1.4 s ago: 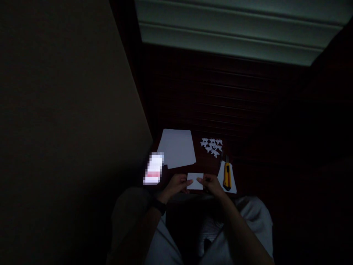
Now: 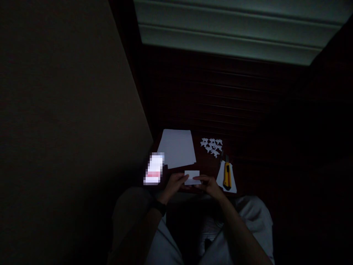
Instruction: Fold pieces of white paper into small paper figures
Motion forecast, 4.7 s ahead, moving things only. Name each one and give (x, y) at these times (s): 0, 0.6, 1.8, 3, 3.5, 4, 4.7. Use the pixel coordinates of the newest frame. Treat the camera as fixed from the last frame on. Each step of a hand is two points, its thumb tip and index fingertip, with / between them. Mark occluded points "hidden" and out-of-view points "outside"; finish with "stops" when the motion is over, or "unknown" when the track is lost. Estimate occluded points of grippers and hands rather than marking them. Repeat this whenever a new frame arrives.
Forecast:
small folded white paper: (192, 177) (194, 179) (193, 184) (196, 183) (194, 189) (195, 189) (191, 178)
right hand: (197, 186)/(195, 179) (198, 178)/(199, 181) (197, 180)/(196, 180) (197, 177)/(198, 182) (193, 183)/(194, 184) (193, 183)/(194, 181) (192, 174)/(195, 175)

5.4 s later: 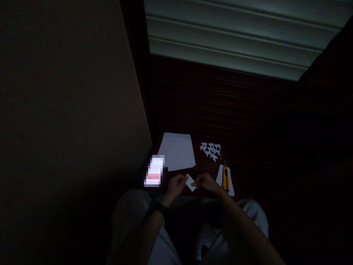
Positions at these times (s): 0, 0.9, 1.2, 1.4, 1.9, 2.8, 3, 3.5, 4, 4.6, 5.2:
left hand: (187, 177)/(186, 184) (191, 182)/(190, 183) (193, 187)/(190, 190) stops
right hand: (194, 184)/(196, 186) (194, 182)/(195, 186) (193, 182)/(192, 176) (191, 181)/(191, 177) (193, 176)/(193, 177) (195, 176)/(193, 178) (194, 177)/(193, 178) (195, 177)/(195, 175) (196, 179)/(195, 170) (196, 178)/(194, 176) (195, 182)/(194, 175)

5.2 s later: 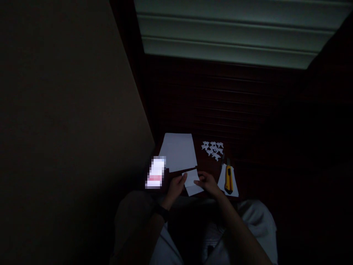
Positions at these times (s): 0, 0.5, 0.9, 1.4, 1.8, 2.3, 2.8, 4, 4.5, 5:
small folded white paper: (192, 182) (193, 181) (194, 181) (195, 185) (195, 183) (195, 184) (195, 187) (194, 190) (194, 189) (196, 181)
left hand: (187, 176)/(188, 183) (185, 175)/(186, 172) (186, 175)/(187, 172) (190, 180)/(191, 179) (188, 180)/(189, 179) (185, 176)/(187, 174) (187, 177)/(187, 176) (191, 181)/(191, 185) (188, 178)/(188, 182) (183, 173)/(184, 175)
right hand: (196, 182)/(196, 175) (198, 178)/(197, 173) (198, 179)/(197, 172) (197, 183)/(195, 173) (199, 181)/(196, 174) (200, 181)/(197, 179) (196, 180)/(195, 181) (196, 181)/(196, 183) (197, 179)/(197, 182) (200, 175)/(199, 178)

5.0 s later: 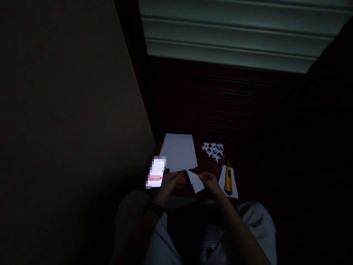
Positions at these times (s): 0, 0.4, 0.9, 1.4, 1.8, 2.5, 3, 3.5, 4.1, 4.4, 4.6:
small folded white paper: (196, 182) (195, 180) (194, 177) (194, 178) (195, 175) (197, 173) (197, 172) (199, 168) (197, 178) stops
left hand: (183, 174)/(184, 175) (192, 181)/(191, 175) (192, 183)/(189, 172) (192, 179)/(190, 175) (191, 177)/(187, 172) unknown
right hand: (200, 176)/(199, 179) (199, 178)/(198, 175) (200, 181)/(199, 172) (202, 177)/(200, 174) (203, 174)/(201, 179) (205, 173)/(202, 177) (205, 173)/(202, 178) (206, 172)/(202, 174) stops

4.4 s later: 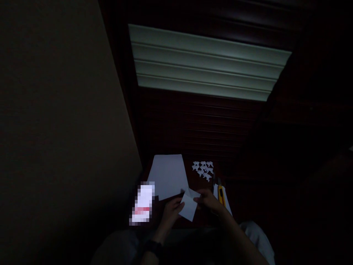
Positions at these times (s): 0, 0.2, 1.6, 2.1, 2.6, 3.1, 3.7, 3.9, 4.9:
small folded white paper: (189, 205) (189, 205) (184, 203) (183, 204) (184, 206) (184, 207) (184, 200) stops
left hand: (184, 203)/(185, 202) (183, 202)/(184, 201) (182, 200)/(177, 192) (182, 199)/(181, 201) (181, 198)/(181, 202) (181, 199)/(180, 196) (185, 204)/(180, 193) (185, 204)/(179, 193) (184, 201)/(181, 196)
right hand: (195, 199)/(193, 197) (196, 199)/(193, 197) (194, 204)/(191, 201) (189, 202)/(186, 193) (194, 215)/(184, 204) (190, 218)/(185, 205) (192, 205)/(188, 199) (193, 203)/(189, 195) (193, 206)/(191, 204)

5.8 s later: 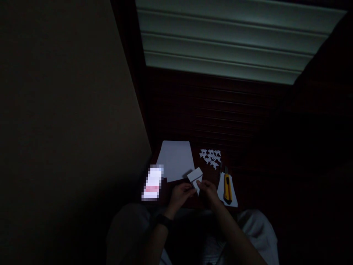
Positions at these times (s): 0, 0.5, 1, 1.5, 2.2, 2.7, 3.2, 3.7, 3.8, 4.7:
small folded white paper: (196, 180) (196, 180) (193, 183) (193, 184) (195, 184) (197, 184) (192, 183) (192, 190) (192, 191) (187, 195)
left hand: (195, 190)/(193, 187) (189, 186)/(187, 176) (190, 187)/(187, 176) (191, 187)/(187, 178) (186, 182)/(189, 183) (191, 185)/(190, 181) (183, 181)/(186, 185) (186, 184)/(188, 188) (187, 185)/(189, 190) (188, 185)/(191, 188)

